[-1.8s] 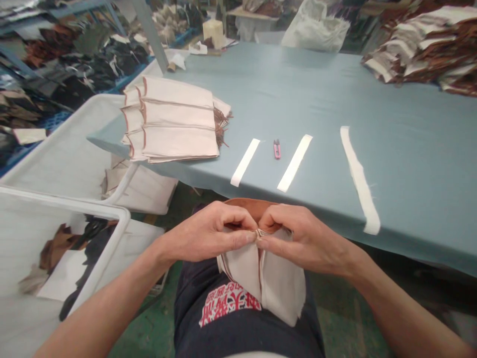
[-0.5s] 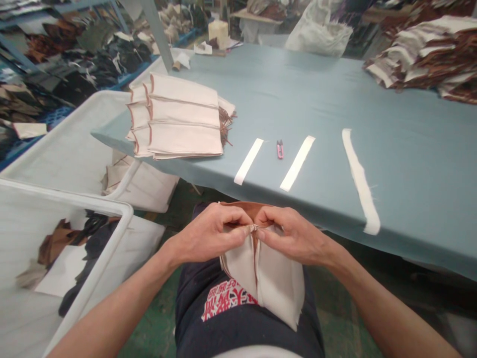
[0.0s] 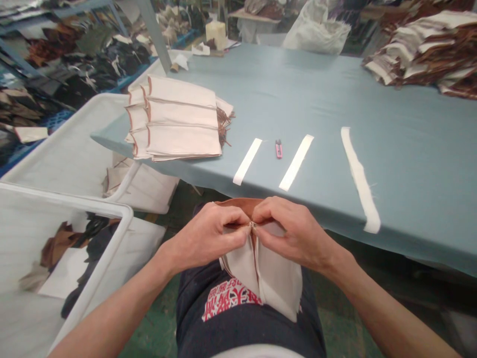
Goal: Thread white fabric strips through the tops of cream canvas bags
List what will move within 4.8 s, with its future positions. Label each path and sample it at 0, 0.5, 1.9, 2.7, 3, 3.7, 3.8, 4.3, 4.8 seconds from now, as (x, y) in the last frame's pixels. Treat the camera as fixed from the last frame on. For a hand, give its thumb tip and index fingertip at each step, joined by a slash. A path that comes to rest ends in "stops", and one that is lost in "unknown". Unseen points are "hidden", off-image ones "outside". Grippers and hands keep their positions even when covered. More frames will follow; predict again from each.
cream canvas bag with brown lining: (262, 263) (260, 261) (259, 263) (258, 267) (259, 262) (251, 261) (255, 262) (271, 258) (269, 258)
left hand: (241, 229)/(244, 242) (242, 234)/(246, 243) (241, 250)/(248, 260) (241, 242)/(236, 253) (234, 236)/(232, 248) (236, 233)/(238, 243) (238, 237)/(240, 246) (245, 241)/(258, 240) (250, 234)/(244, 244)
right hand: (255, 226)/(255, 227) (257, 226)/(255, 233) (258, 242)/(267, 249) (254, 239)/(259, 244) (254, 241)/(259, 243) (254, 238)/(260, 244) (257, 241)/(263, 246) (262, 239)/(266, 244) (269, 236)/(265, 245)

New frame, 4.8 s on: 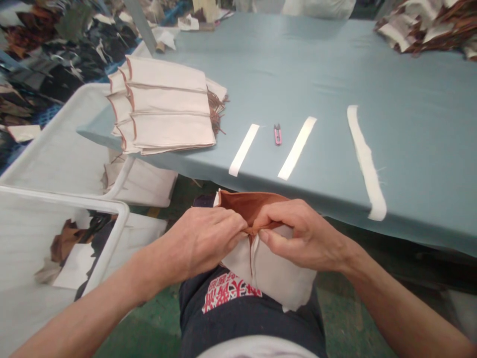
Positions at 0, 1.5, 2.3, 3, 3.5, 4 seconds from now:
cream canvas bag with brown lining: (263, 257) (245, 274) (236, 269) (236, 260) (229, 261) (218, 265)
left hand: (242, 231)/(237, 242) (229, 243)/(227, 248) (241, 236)/(242, 245) (237, 229)/(239, 237) (229, 229)/(227, 243) (213, 227)/(216, 233)
right hand: (263, 232)/(259, 242) (273, 207)/(273, 219) (244, 236)/(258, 235) (253, 219)/(254, 231) (246, 221)/(247, 236) (235, 226)/(241, 237)

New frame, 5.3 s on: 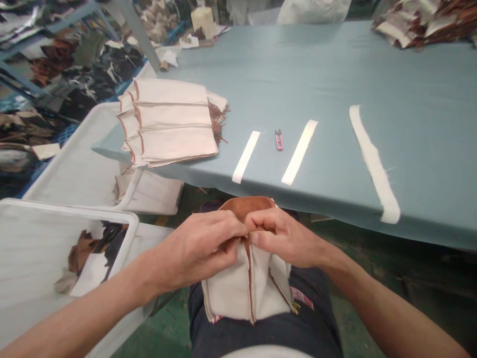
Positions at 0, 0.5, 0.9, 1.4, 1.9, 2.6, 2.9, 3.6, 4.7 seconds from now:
cream canvas bag with brown lining: (247, 266) (242, 266) (239, 267) (231, 284) (208, 321) (224, 308) (249, 280) (256, 272) (247, 276)
left hand: (232, 236)/(242, 243) (237, 237)/(235, 246) (242, 235)/(237, 241) (236, 245)/(227, 252) (242, 289)/(224, 288) (249, 263)/(217, 262) (230, 191)/(230, 240) (261, 229)/(254, 241) (253, 229)/(253, 244)
right hand: (251, 238)/(264, 242) (255, 235)/(252, 245) (255, 231)/(253, 244) (247, 247)/(258, 261) (226, 274)/(269, 268) (247, 267)/(293, 272) (279, 219)/(287, 239) (267, 207)/(263, 217) (251, 228)/(273, 229)

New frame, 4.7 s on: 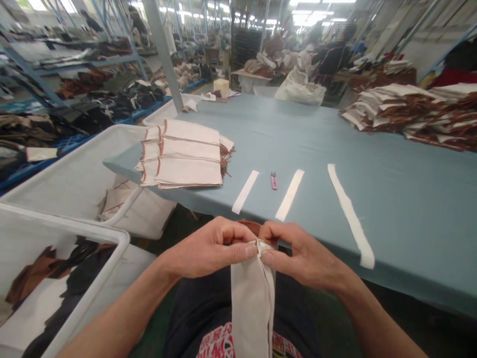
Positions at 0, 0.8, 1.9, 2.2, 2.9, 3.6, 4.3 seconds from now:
cream canvas bag with brown lining: (253, 296) (258, 297) (268, 264) (279, 277) (262, 279) (252, 282) (233, 261)
left hand: (262, 252)/(258, 267) (263, 253)/(256, 271) (257, 217)/(254, 236) (267, 245)/(269, 271) (245, 235)/(247, 253) (246, 251)/(242, 266) (229, 235)/(228, 253)
right hand: (257, 253)/(274, 256) (269, 250)/(281, 255) (259, 227)/(262, 232) (278, 255)/(276, 258) (252, 253)/(260, 258) (248, 257)/(255, 269) (230, 248)/(235, 258)

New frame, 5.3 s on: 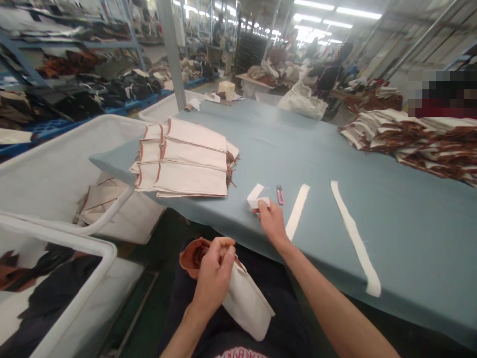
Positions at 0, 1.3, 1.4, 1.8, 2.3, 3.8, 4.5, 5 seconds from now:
cream canvas bag with brown lining: (235, 288) (295, 330) (294, 333) (282, 326) (265, 327) (267, 313) (264, 316) (266, 311)
short white fabric strip: (256, 198) (293, 284) (290, 274) (288, 267) (274, 308) (269, 292) (270, 298) (271, 297)
left hand: (237, 248)/(236, 246) (308, 300)/(311, 324) (306, 299)/(307, 325) (284, 294)/(285, 310) (266, 301)/(261, 316) (264, 280)/(266, 299) (260, 283)/(259, 305) (268, 293)/(269, 296)
right hand: (258, 203)/(253, 206) (306, 282)/(293, 286) (297, 277)/(288, 284) (290, 257)/(282, 269) (277, 284)/(279, 306) (277, 286)/(279, 301) (271, 287)/(274, 298) (270, 283)/(273, 295)

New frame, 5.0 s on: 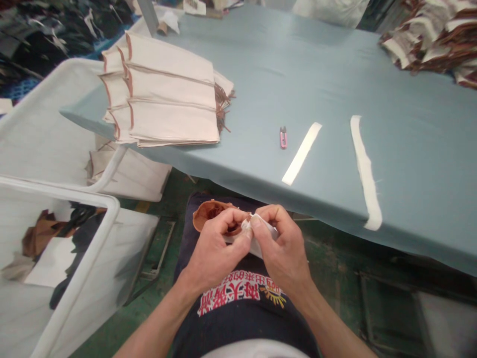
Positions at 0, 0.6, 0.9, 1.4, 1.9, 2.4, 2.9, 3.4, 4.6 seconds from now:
cream canvas bag with brown lining: (250, 242) (247, 246) (247, 248) (243, 260) (239, 267) (242, 271) (242, 267) (245, 268) (241, 268)
short white fabric strip: (257, 231) (253, 245) (252, 247) (249, 260) (250, 268) (256, 288) (260, 284) (258, 278) (260, 296)
left hand: (252, 227)/(254, 230) (242, 230)/(248, 236) (238, 233)/(245, 240) (243, 236)/(242, 243) (238, 238)/(235, 243) (239, 246)/(238, 261) (240, 242)/(229, 261) (245, 236)/(230, 249) (228, 258)/(247, 254)
right hand: (256, 219)/(258, 229) (248, 223)/(251, 228) (245, 225)/(245, 227) (247, 224)/(243, 227) (251, 222)/(236, 214) (257, 245)/(266, 250) (257, 235)/(261, 245) (254, 236)/(262, 247) (255, 261)/(256, 258)

